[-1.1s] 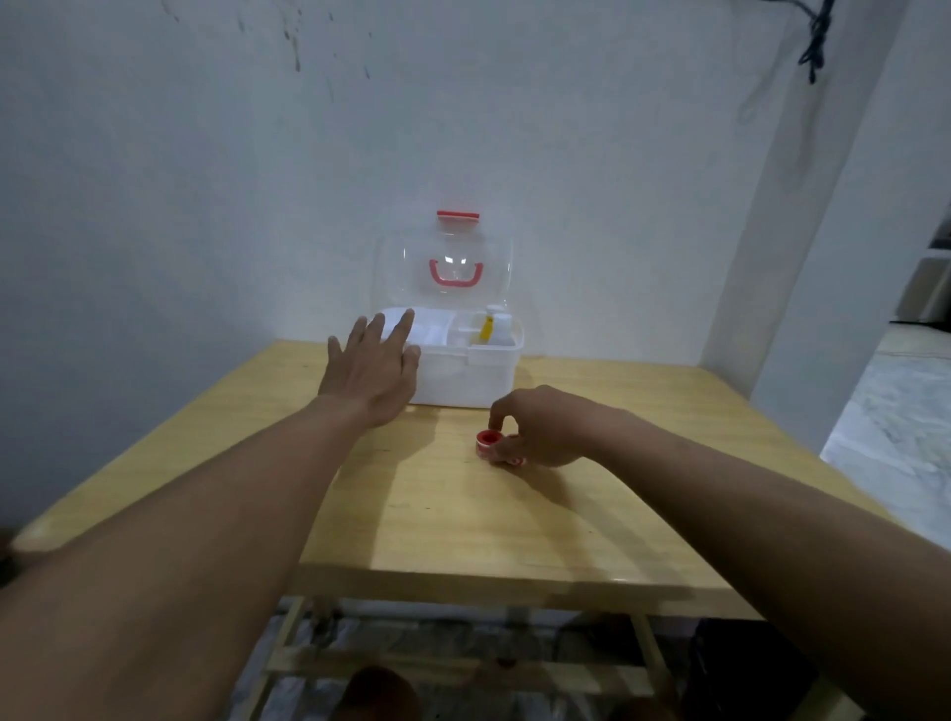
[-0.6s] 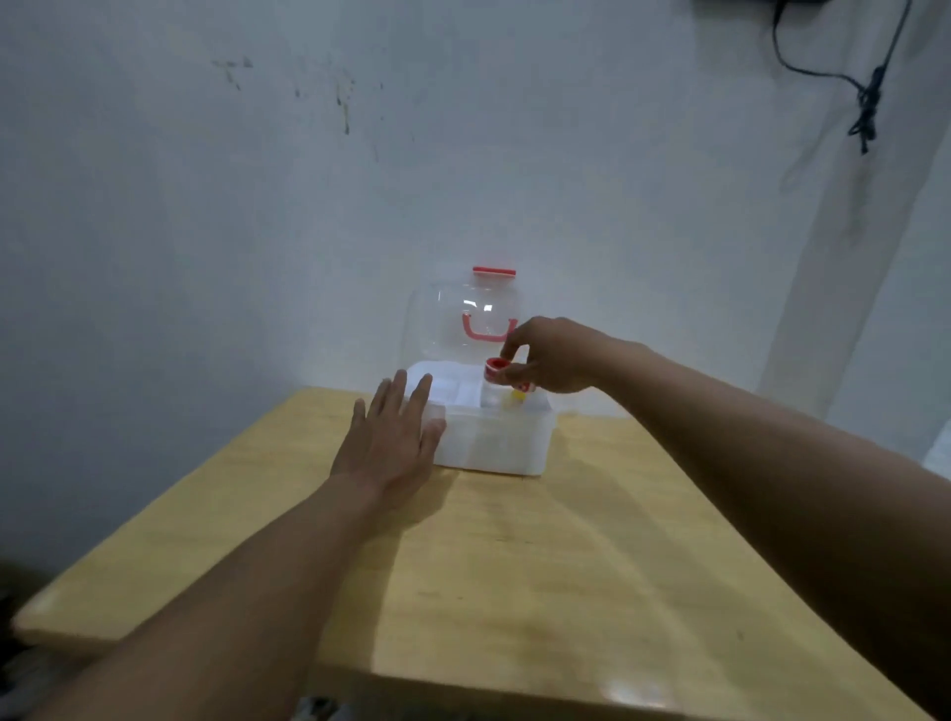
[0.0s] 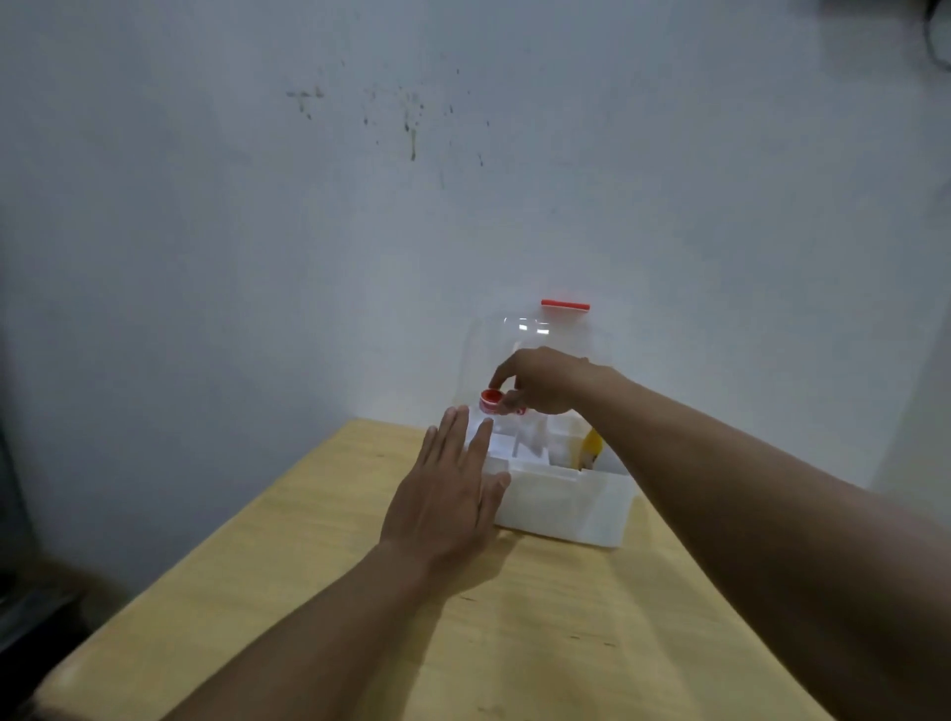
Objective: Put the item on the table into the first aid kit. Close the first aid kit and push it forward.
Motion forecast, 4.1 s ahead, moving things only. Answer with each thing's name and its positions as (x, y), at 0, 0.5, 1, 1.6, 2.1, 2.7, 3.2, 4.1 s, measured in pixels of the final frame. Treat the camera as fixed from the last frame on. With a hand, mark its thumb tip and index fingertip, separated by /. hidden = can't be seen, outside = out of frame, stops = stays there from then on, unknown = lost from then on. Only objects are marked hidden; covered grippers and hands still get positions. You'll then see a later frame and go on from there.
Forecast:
red and white tape rolls: (501, 401) (489, 422) (510, 424) stops
white first aid kit with clear lid and red latch: (547, 479) (547, 479) (547, 479) (546, 470) (552, 480) (547, 477) (546, 475) (583, 467)
left hand: (506, 469)/(488, 412) (491, 469)/(483, 415) (487, 430)/(494, 401) (515, 335)/(502, 294) (488, 381)/(498, 377) (522, 410)/(501, 406) (528, 484)/(498, 407) (539, 483)/(521, 397)
right hand: (496, 402)/(493, 388) (499, 424)/(496, 405) (544, 365)/(524, 366) (612, 315)/(612, 306) (599, 412)/(608, 385) (581, 425)/(606, 414) (565, 491)/(606, 422) (633, 495)/(657, 418)

